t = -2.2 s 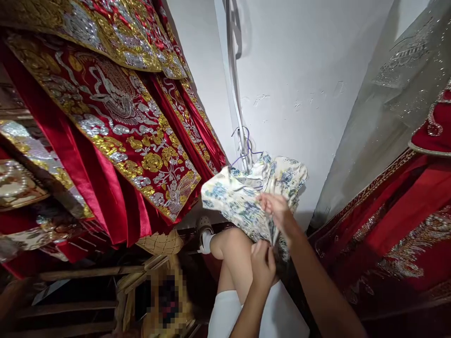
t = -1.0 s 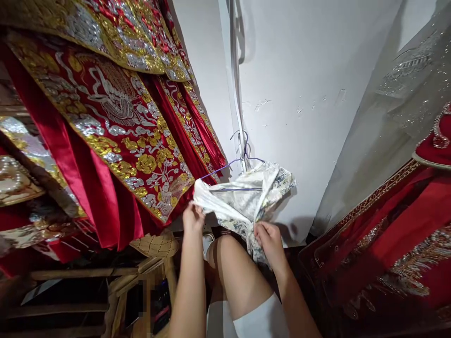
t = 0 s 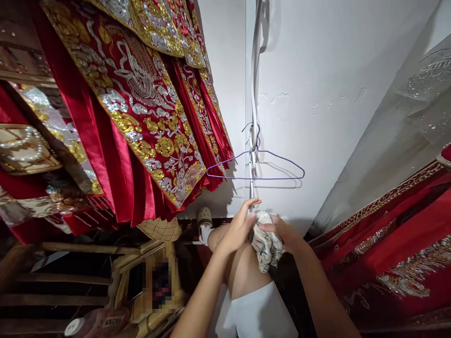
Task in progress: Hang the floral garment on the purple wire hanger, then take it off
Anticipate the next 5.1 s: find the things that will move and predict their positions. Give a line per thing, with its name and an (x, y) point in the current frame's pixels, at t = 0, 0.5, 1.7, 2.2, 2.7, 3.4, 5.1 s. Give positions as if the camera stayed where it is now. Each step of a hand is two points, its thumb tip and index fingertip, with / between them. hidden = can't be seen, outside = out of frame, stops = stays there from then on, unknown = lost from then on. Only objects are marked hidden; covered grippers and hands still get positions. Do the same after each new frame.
white floral garment: (266, 244) (253, 216) (252, 214) (249, 208) (247, 207) (248, 212) (251, 240)
purple wire hanger: (255, 164) (255, 164) (275, 170) (279, 169) (278, 169) (273, 169) hidden
left hand: (257, 215)/(262, 205) (242, 219)/(232, 224) (208, 173)/(214, 177) (217, 162)/(219, 167) (222, 158)/(223, 162) (233, 161)/(240, 161) unknown
right hand: (259, 223)/(257, 226) (263, 184)/(259, 175) (276, 199)/(275, 202) (276, 201)/(276, 205) (270, 200)/(269, 204) (273, 209)/(265, 190) (283, 264)/(257, 221)

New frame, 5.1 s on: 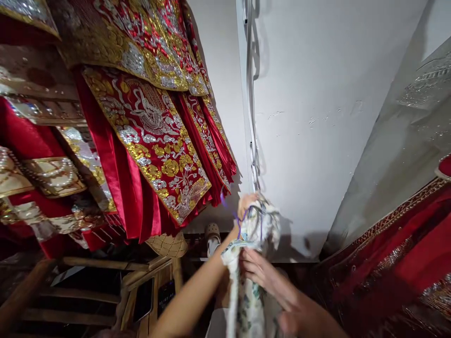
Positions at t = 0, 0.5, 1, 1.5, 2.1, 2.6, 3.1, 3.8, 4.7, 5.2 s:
white floral garment: (250, 258) (253, 210) (250, 222) (250, 219) (251, 220) (257, 215) (265, 212) (263, 214) (266, 226) (272, 258)
right hand: (280, 286)/(258, 237) (300, 256)/(282, 249) (270, 252)/(271, 261) (275, 244)/(276, 256) (269, 248)/(270, 259) (278, 249)/(285, 264) (258, 225)/(256, 231) (259, 185)/(258, 193) (269, 258)/(276, 273) unknown

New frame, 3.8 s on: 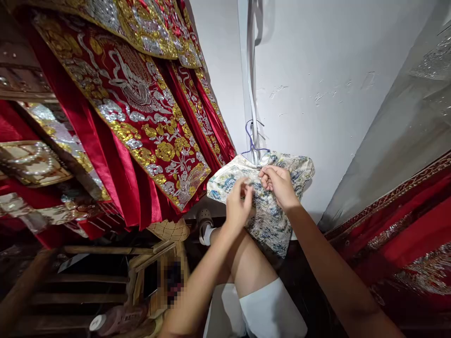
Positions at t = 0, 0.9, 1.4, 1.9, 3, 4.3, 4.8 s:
white floral garment: (266, 199) (267, 211) (275, 240) (282, 253) (259, 211) (281, 197) (267, 202)
left hand: (252, 191)/(252, 182) (236, 224)/(235, 225) (310, 265)/(313, 271) (258, 222)/(267, 239) (215, 200)/(215, 203) (226, 163)/(228, 165) (204, 178)/(220, 178)
right hand: (262, 170)/(261, 178) (271, 240)/(278, 252) unknown

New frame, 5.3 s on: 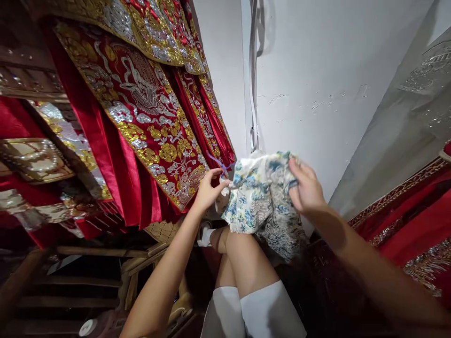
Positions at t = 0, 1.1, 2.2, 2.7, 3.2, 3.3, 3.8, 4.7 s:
white floral garment: (264, 200) (260, 206) (246, 204) (250, 205) (256, 197) (261, 198) (260, 199) (267, 200)
purple wire hanger: (225, 169) (268, 172) (261, 163) stops
right hand: (288, 159)/(278, 162) (292, 184)/(298, 163) (266, 229)/(265, 234) (277, 230)/(276, 234) (269, 236)/(268, 238) (268, 237)/(266, 239) (268, 186)/(268, 189) (261, 185)/(255, 186)

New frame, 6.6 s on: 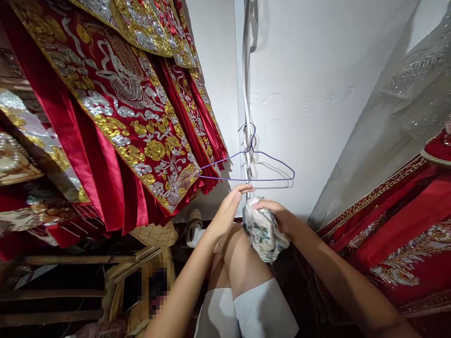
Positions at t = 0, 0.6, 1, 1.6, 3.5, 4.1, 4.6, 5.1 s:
white floral garment: hidden (249, 209) (249, 215) (247, 210) (283, 209) (239, 202) (246, 216) (246, 217)
purple wire hanger: (248, 166) (248, 166) (248, 166) (268, 168) (272, 157) (257, 164) (249, 168) (249, 168)
left hand: (244, 195)/(253, 190) (219, 211)/(220, 206) (210, 223)/(202, 226) (220, 165)/(224, 167) (233, 187)/(223, 160) unknown

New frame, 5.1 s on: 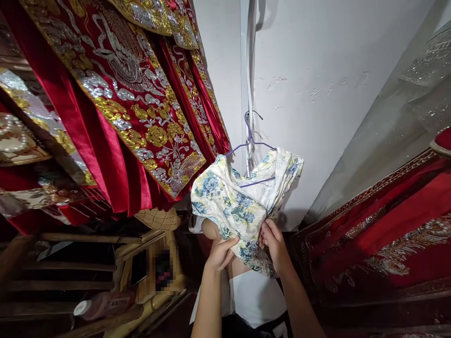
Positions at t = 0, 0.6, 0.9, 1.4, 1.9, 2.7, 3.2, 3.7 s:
white floral garment: (245, 207) (249, 200) (254, 194) (256, 194) (257, 191) (255, 192) (257, 190) (258, 188)
left hand: (240, 238)/(244, 227) (226, 223)/(222, 223) (250, 229)/(248, 226) (254, 231)/(255, 234) (256, 230)/(256, 237) (257, 232)/(258, 239) (256, 232)/(257, 239) (254, 230)/(252, 238)
right hand: (259, 222)/(259, 230) (273, 225)/(274, 236) (261, 227)/(264, 240) (252, 229)/(253, 241) (255, 225)/(258, 240) (258, 224)/(257, 234) (255, 219)/(252, 226) (250, 205)/(246, 209)

